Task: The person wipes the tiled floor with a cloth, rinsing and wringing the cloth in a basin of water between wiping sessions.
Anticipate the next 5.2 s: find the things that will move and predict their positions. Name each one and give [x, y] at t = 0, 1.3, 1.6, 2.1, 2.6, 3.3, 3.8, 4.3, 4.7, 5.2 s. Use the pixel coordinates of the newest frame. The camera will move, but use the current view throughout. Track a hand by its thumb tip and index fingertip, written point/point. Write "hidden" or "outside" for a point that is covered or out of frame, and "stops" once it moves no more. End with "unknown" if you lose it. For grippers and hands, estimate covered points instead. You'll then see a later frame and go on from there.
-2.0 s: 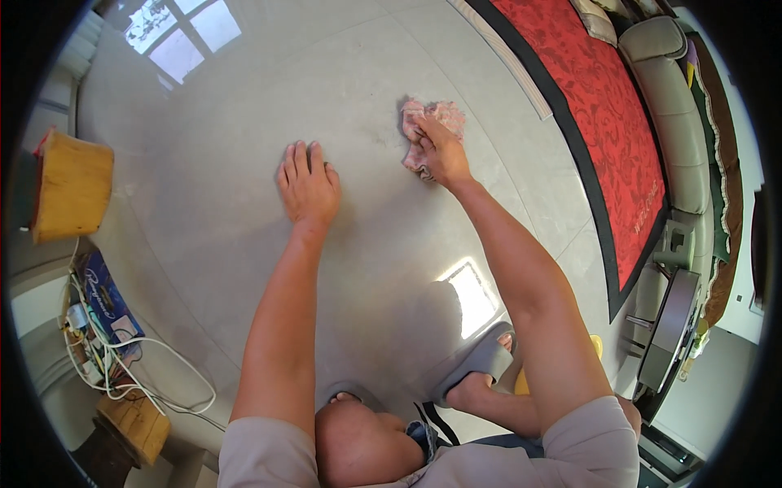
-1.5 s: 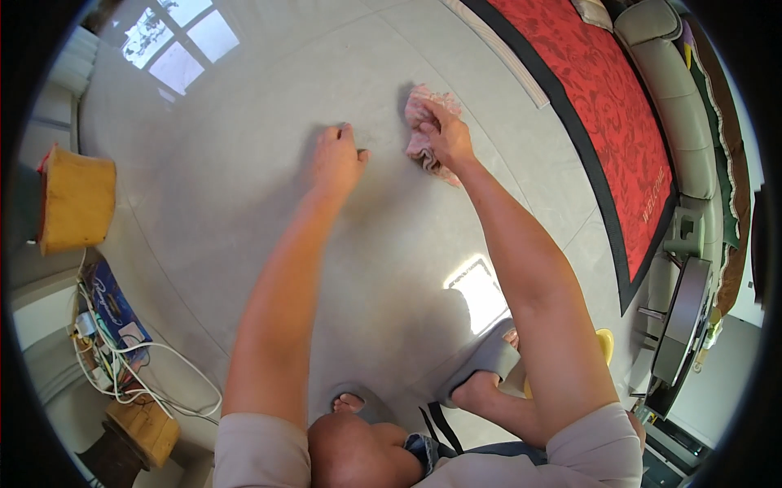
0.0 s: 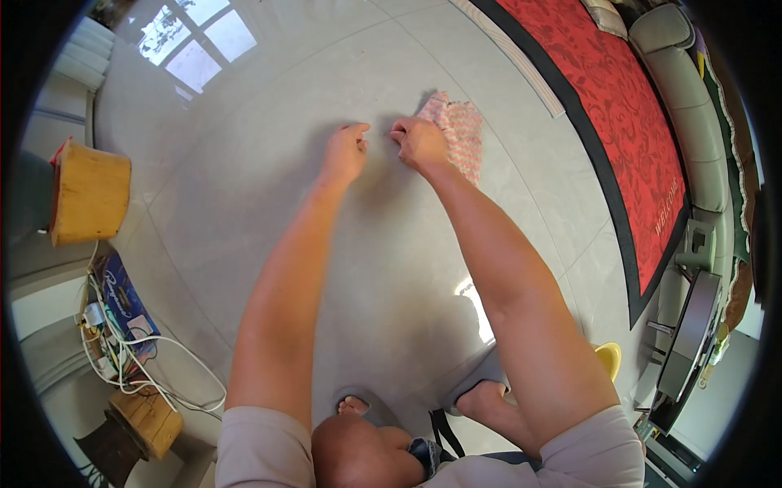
yellow plastic basin: [593, 367] [593, 367] [593, 367] [593, 367] [593, 367] [575, 387] [577, 389] [580, 391] [576, 388] [569, 384]
left hand: [360, 142]/[363, 125] [593, 226]/[604, 206] [598, 331]/[609, 320] [580, 352]/[589, 350] [577, 356]/[590, 353] [578, 345]/[582, 342] [573, 346]/[580, 349] [580, 350]/[588, 348] [576, 346]/[583, 347] [576, 337]/[598, 324]
right hand: [394, 136]/[395, 132] [618, 240]/[616, 242] [606, 342]/[604, 342] [563, 365]/[572, 357] [572, 375]/[581, 363] [580, 396]/[605, 389] [568, 386]/[612, 377] [564, 399]/[588, 390] [597, 397]/[589, 382] [594, 396]/[587, 389]

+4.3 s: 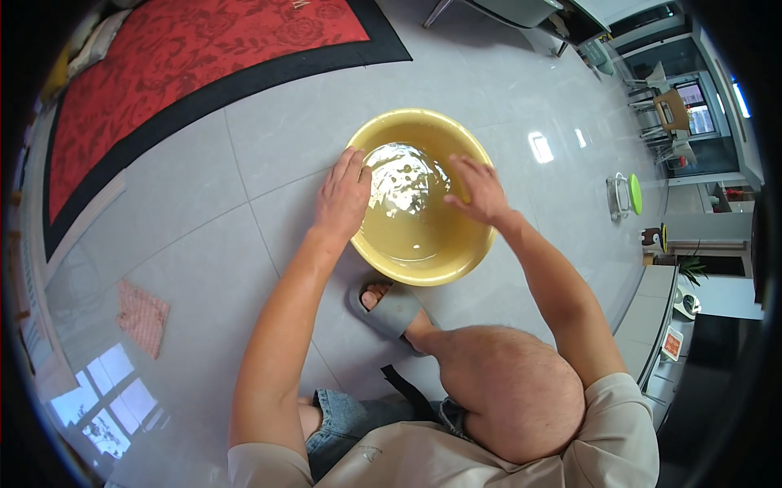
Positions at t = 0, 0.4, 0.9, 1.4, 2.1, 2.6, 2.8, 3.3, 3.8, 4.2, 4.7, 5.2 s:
yellow plastic basin: [419, 196] [415, 197] [416, 196] [372, 183] [232, 187] [202, 206] [197, 210] [197, 210] [202, 206] [207, 204] [192, 213] [192, 213]
left hand: [359, 183]/[364, 168] [352, 188]/[361, 174] [340, 186]/[334, 149] [288, 179]/[280, 149] [169, 231]/[159, 205] [152, 248]/[145, 228] [184, 212]/[177, 206] [191, 189]/[197, 190] [175, 230]/[176, 232] [201, 249]/[199, 250] [190, 254]/[180, 232] [185, 253]/[182, 237]
right hand: [444, 199]/[450, 158] [460, 152]/[444, 150] [463, 152]/[457, 150] [403, 137]/[402, 128] [230, 120]/[233, 122] [168, 157]/[192, 152] [150, 148]/[171, 151] [143, 167]/[154, 172] [177, 136]/[192, 141] [213, 192]/[223, 178] [170, 127]/[184, 157] [197, 147]/[212, 152]

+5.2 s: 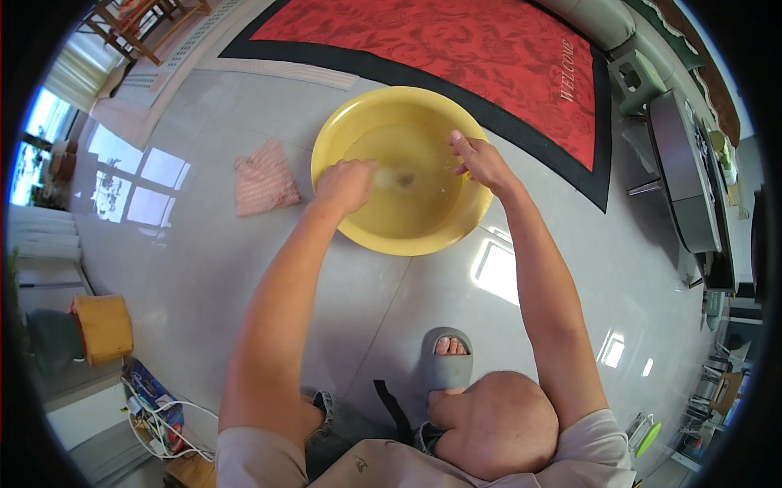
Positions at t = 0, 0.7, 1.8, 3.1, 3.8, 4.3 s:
pink striped cloth: [265, 179] [265, 179] [295, 192] [293, 199] [294, 172] [253, 149]
left hand: [367, 184]/[373, 172] [349, 162]/[349, 148] [212, 240]/[210, 226] [207, 215]/[197, 206] [205, 213]/[195, 205] [208, 185]/[197, 174]
right hand: [453, 132]/[450, 144] [416, 120]/[418, 123] [273, 211]/[275, 179] [274, 209]/[291, 178] [277, 180]/[294, 156] [240, 160]/[240, 138]

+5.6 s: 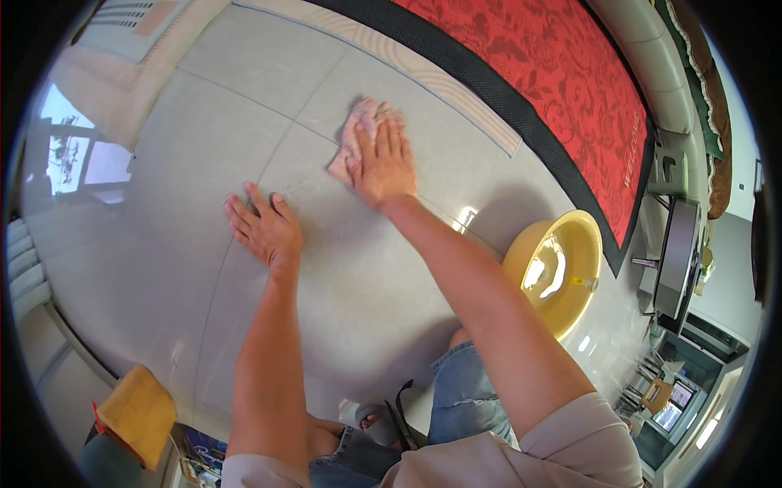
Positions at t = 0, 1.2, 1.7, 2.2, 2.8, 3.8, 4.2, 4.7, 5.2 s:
pink striped cloth: [368, 143] [342, 117] [322, 142] [339, 142] [307, 142] [303, 132] [352, 167] [429, 204] [288, 240]
left hand: [275, 196]/[247, 184] [248, 223]/[230, 205] [247, 225]/[229, 207] [246, 225]/[229, 207] [247, 223]/[229, 205] [247, 224]/[229, 205] [245, 220]/[228, 203] [249, 288]/[241, 271] [257, 295]/[246, 279]
right hand: [354, 155]/[369, 121] [332, 128]/[343, 96] [317, 160]/[314, 128] [339, 156]/[334, 125] [309, 157]/[299, 135] [310, 148]/[290, 135] [354, 180]/[332, 159] [428, 213]/[417, 199] [287, 250]/[279, 227]

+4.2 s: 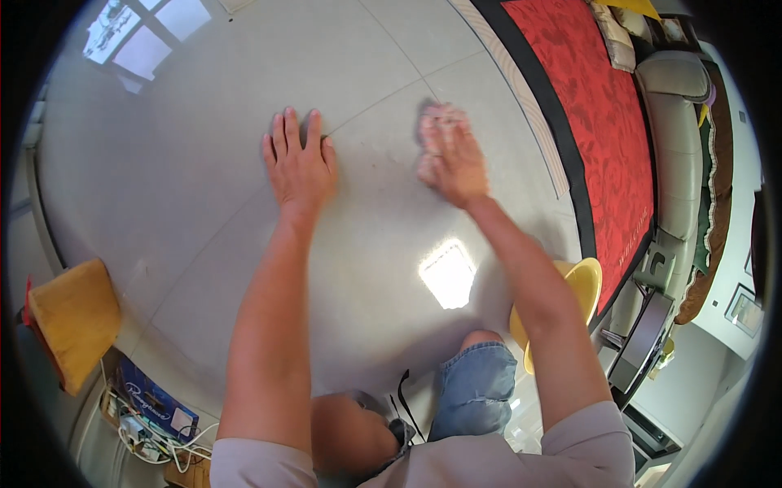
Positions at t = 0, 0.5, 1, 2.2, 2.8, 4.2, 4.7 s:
pink striped cloth: [444, 144] [488, 207] [360, 178] [457, 235] [458, 260] [424, 236] [354, 144]
left hand: [324, 138]/[315, 112] [287, 212]/[289, 189] [292, 224]/[289, 200] [309, 250]/[294, 221] [308, 254]/[303, 230] [267, 229]/[244, 208] [273, 236]/[249, 214]
right hand: [437, 156]/[431, 128] [484, 215]/[480, 199] [356, 187]/[356, 162] [472, 234]/[474, 219] [460, 269]/[469, 243] [398, 236]/[428, 207] [321, 149]/[350, 108]

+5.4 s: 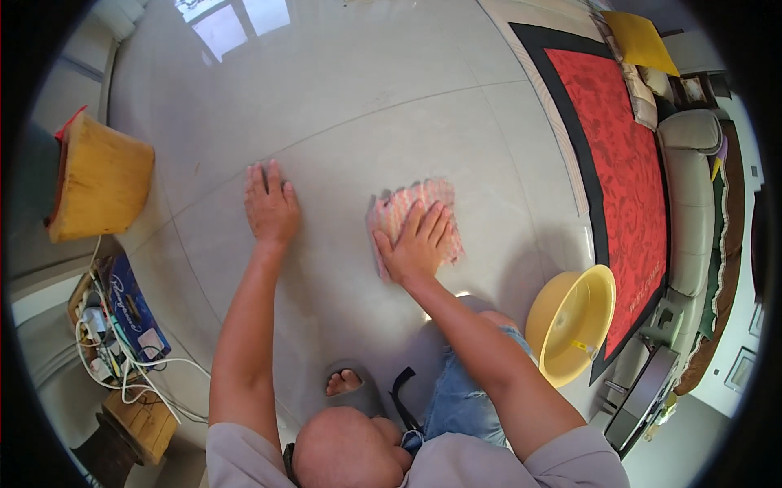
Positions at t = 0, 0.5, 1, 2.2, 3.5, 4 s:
pink striped cloth: [414, 224] [392, 147] [462, 178] [373, 154] [382, 208] [384, 208]
left hand: [290, 184]/[278, 162] [292, 183]/[281, 162] [307, 165]/[296, 143] [304, 174]/[295, 153] [350, 208]/[345, 197] [344, 211]/[338, 195]
right hand: [378, 235]/[422, 203] [366, 146]/[395, 123] [443, 168]/[474, 157] [363, 175]/[361, 154] [423, 199]/[430, 185] [433, 203]/[436, 197]

